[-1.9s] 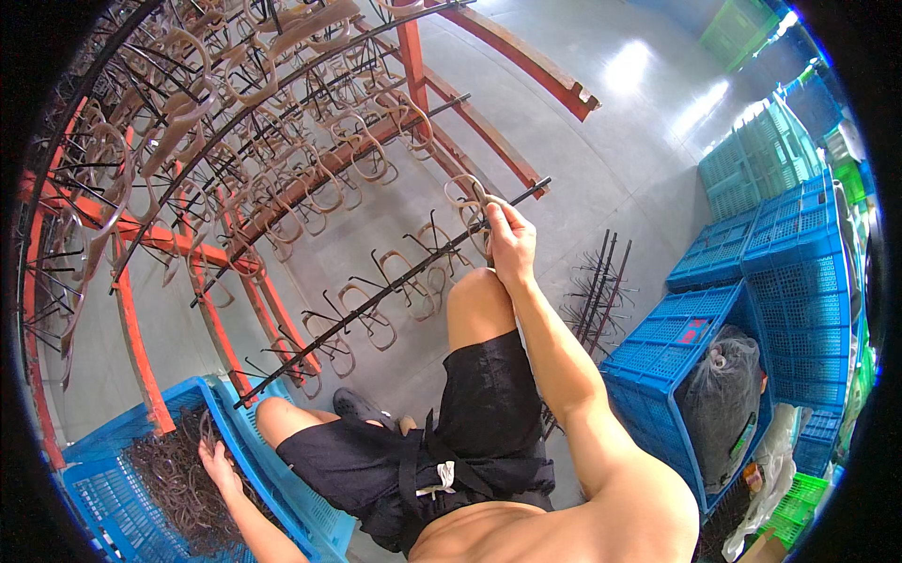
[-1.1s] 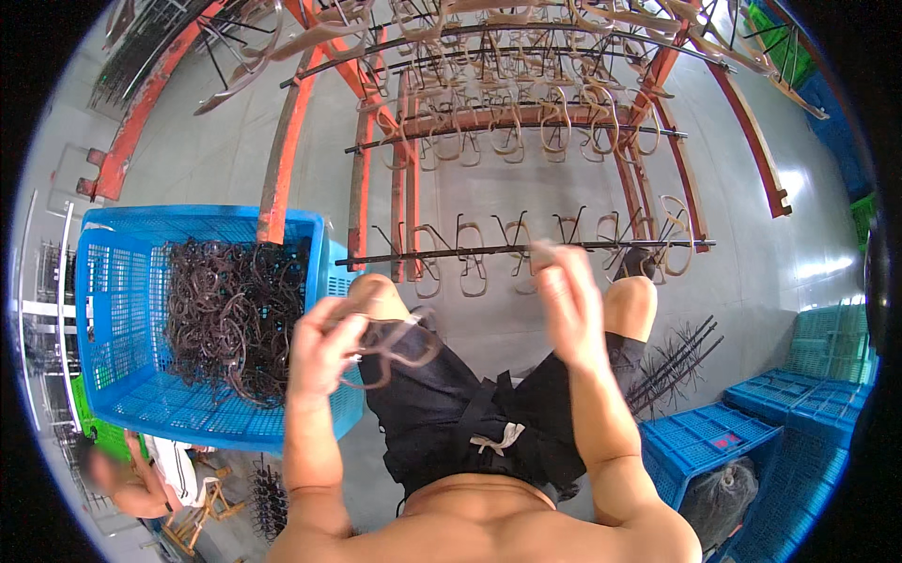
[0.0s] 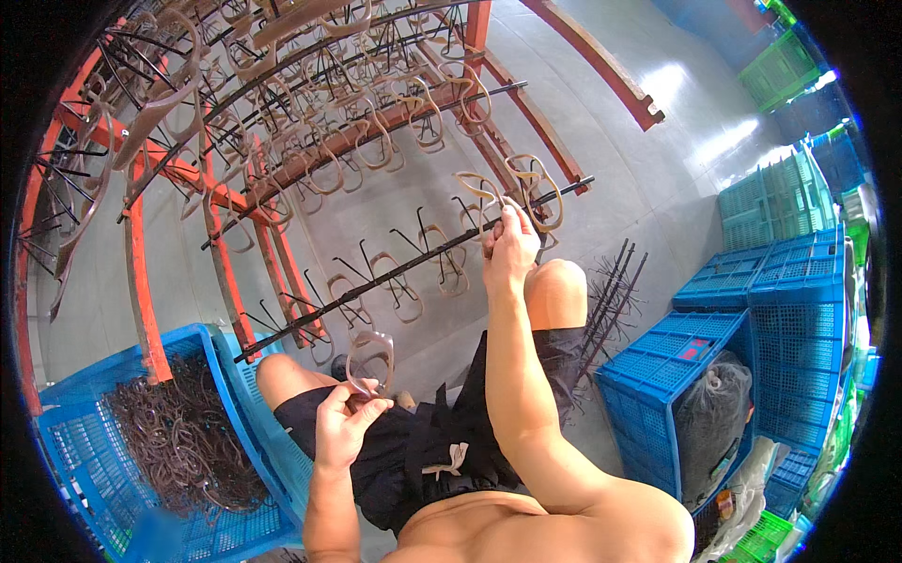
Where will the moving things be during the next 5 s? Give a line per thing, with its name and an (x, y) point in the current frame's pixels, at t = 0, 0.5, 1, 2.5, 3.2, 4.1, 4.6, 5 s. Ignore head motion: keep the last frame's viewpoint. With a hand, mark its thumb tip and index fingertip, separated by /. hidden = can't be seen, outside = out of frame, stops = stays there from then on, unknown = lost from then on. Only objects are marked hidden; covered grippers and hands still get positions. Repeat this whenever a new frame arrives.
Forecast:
brown eyeglass frame: (369, 369) (389, 363) (373, 363) (390, 365) (398, 365) (354, 331) (430, 231) (418, 236)
brown eyeglass frame: hidden hidden hidden hidden hidden (361, 374) (341, 412) (324, 401)
left hand: (377, 401)/(373, 386) (384, 393)/(381, 388) (369, 394)/(369, 389) (385, 395)/(385, 389) (392, 395)/(392, 388) (359, 382)/(351, 354) (331, 440)/(328, 422) (309, 415)/(317, 412)
right hand: (508, 209)/(503, 200) (487, 215)/(484, 203) (508, 214)/(498, 203) (502, 209)/(497, 198) (484, 211)/(481, 198) (383, 357)/(383, 321) (453, 229)/(446, 222) (438, 231)/(431, 222)

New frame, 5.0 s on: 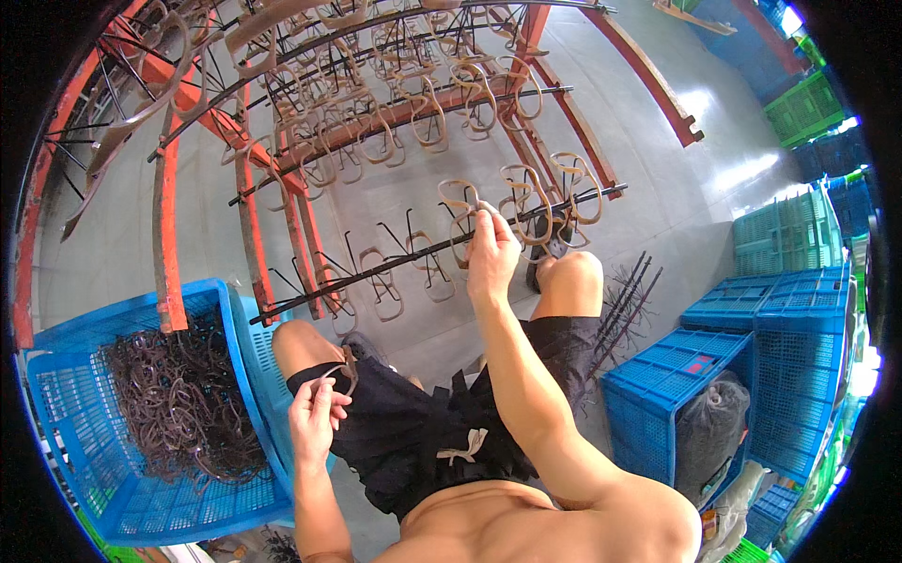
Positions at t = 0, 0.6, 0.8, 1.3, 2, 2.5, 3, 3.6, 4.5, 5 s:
brown eyeglass frame: (342, 373) (369, 367) (380, 357) (387, 357) (375, 331) (428, 245) (407, 242) stops
brown eyeglass frame: hidden hidden hidden hidden hidden hidden hidden hidden (266, 404) (352, 424)
left hand: (325, 385)/(334, 384) (341, 381)/(346, 371) (346, 374)/(351, 364) (350, 373)/(358, 360) (309, 347)/(323, 336) (237, 368)/(225, 365) (232, 383)/(222, 375) (220, 404)/(213, 399) (299, 411)/(284, 393) (287, 397)/(273, 372)
right hand: (482, 213)/(475, 205) (473, 213)/(477, 202) (471, 215)/(474, 204) (477, 213)/(479, 202) (410, 313)/(411, 294) (441, 251)/(442, 233) (426, 242)/(422, 229) (424, 240)/(423, 230) (290, 426)/(269, 383) (362, 396)/(356, 390)

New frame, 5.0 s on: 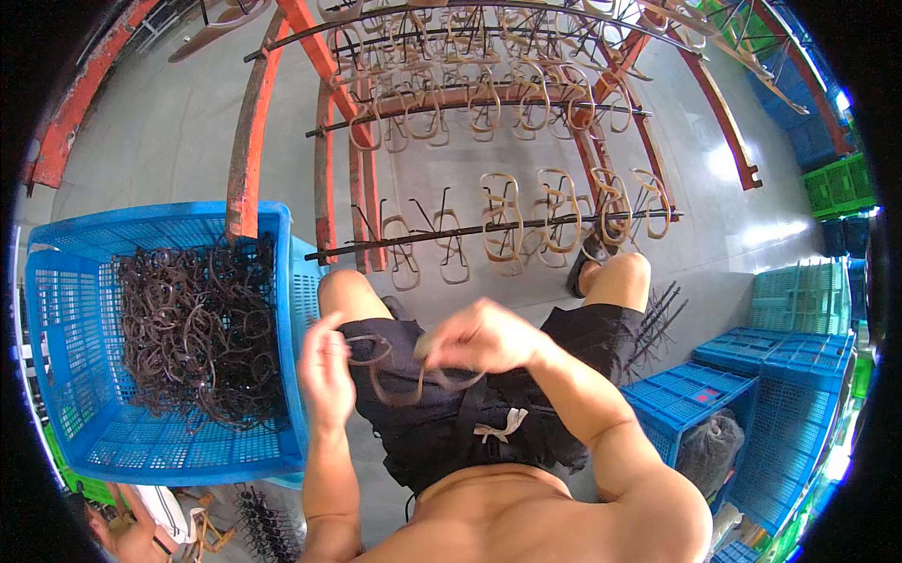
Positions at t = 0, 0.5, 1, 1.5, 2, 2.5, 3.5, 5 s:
brown eyeglass frame: (423, 377) (443, 222) (438, 223) (432, 222) (435, 220) (434, 223) (434, 223) (417, 224)
brown eyeglass frame: (355, 349) (331, 370) (337, 341) (348, 332) (374, 318) (369, 264) (368, 229) (361, 232)
left hand: (340, 341)/(329, 312) (304, 371)/(293, 343) (309, 356)/(309, 364) (314, 352)/(319, 354) (332, 335)/(337, 341) (319, 264)/(328, 264) (349, 236)/(356, 243) (332, 234)/(344, 246)
right hand: (439, 350)/(431, 342) (461, 219)/(456, 214) (456, 218)/(452, 208) (437, 221)/(444, 209) (440, 219)/(448, 205) (399, 267)/(395, 265) (373, 234)/(383, 211) (653, 213)/(648, 204)

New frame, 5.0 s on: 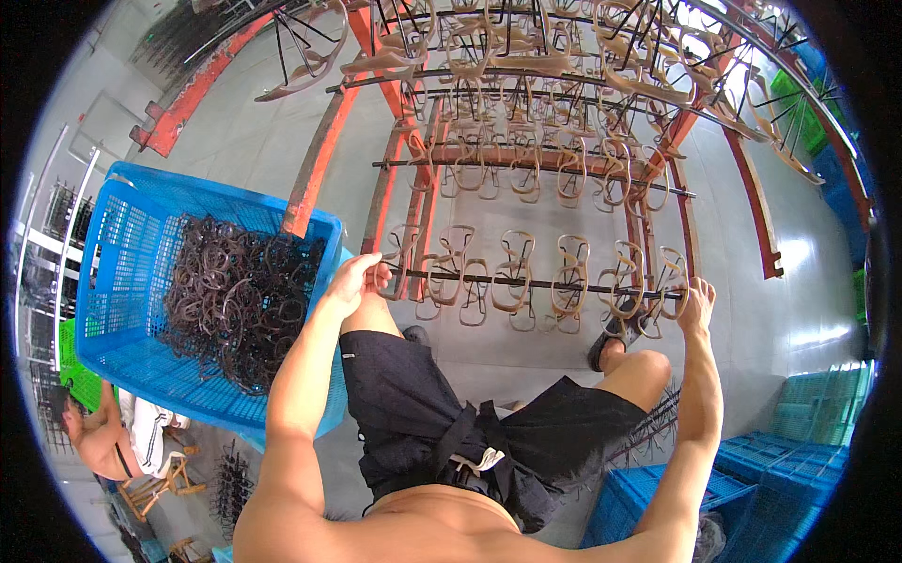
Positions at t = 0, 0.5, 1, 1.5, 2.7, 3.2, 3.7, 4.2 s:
brown eyeglass frame: (671, 281) (716, 315) (657, 321) (603, 295) hidden hidden hidden hidden
brown eyeglass frame: (627, 279) (664, 304) (618, 310) (566, 278) hidden hidden hidden hidden
brown eyeglass frame: (571, 274) (596, 290) (571, 291) (530, 261) hidden hidden hidden hidden
brown eyeglass frame: (513, 272) (526, 281) (533, 278) (496, 246) hidden hidden hidden hidden
brown eyeglass frame: (451, 265) (451, 267) (497, 264) (463, 234) hidden hidden hidden hidden
brown eyeglass frame: (402, 260) (401, 259) (469, 253) (434, 223) hidden hidden hidden hidden
black rod with hooks: (533, 284) (547, 294) (555, 289) (517, 256) (565, 220) stops
black rod with hooks: (672, 420) (672, 420) (672, 420) (672, 420) (672, 420) (672, 420) (641, 442) (653, 445)
left hand: (376, 255)/(384, 268) (381, 255)/(387, 265) (368, 274)/(361, 268) (339, 315)/(334, 311) (409, 341)/(403, 348) (457, 376)/(451, 371) (467, 379)/(465, 373) (450, 367)/(449, 366)
right hand: (683, 297)/(679, 288) (723, 326)/(722, 317) (677, 344)/(677, 340) (619, 302)/(623, 311) (616, 221)/(621, 217) (615, 458)/(622, 466) (586, 464)/(584, 469) (613, 460)/(605, 464)

